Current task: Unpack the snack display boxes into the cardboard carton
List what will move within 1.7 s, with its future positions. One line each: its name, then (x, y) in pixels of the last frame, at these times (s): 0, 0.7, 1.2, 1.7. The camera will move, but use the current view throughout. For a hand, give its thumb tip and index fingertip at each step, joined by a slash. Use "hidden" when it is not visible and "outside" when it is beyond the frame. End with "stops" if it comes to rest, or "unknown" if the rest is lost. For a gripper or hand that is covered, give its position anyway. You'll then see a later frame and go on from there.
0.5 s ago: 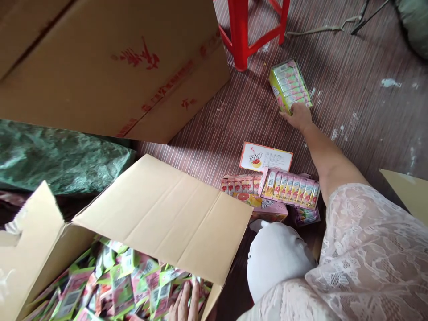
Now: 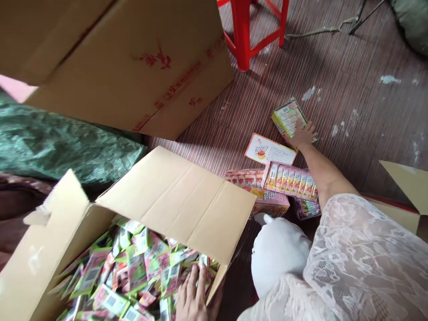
green snack display box: (292, 123) (246, 122) outside outside
left hand: (213, 286)/(202, 267) (223, 267)/(209, 254) unknown
right hand: (281, 138)/(300, 119) (268, 147)/(270, 114) outside outside

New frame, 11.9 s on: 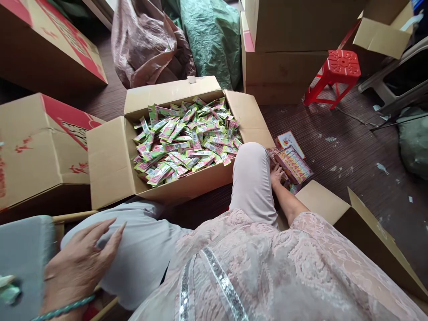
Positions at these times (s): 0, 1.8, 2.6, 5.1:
pink grapefruit snack display box: (275, 162) hidden (188, 148) (158, 120)

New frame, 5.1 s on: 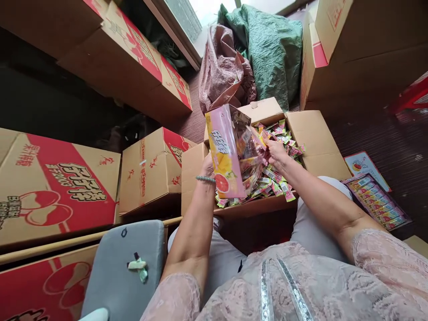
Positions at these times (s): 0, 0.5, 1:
pink grapefruit snack display box: (231, 152) (227, 132) (222, 163)
right hand: (258, 135)/(262, 140) (260, 135)/(265, 140) (245, 151)/(250, 155)

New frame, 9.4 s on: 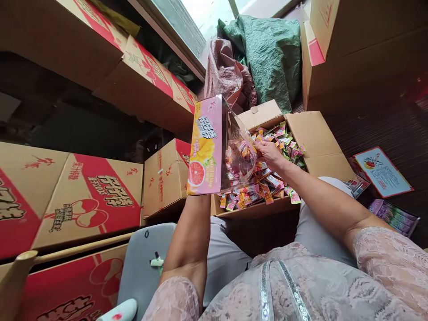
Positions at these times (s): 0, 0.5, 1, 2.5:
pink grapefruit snack display box: (219, 145) (219, 179) (194, 182) (165, 186)
right hand: (243, 137)/(255, 150) (238, 158)/(247, 166) (241, 186)/(238, 168) (232, 171)/(232, 155)

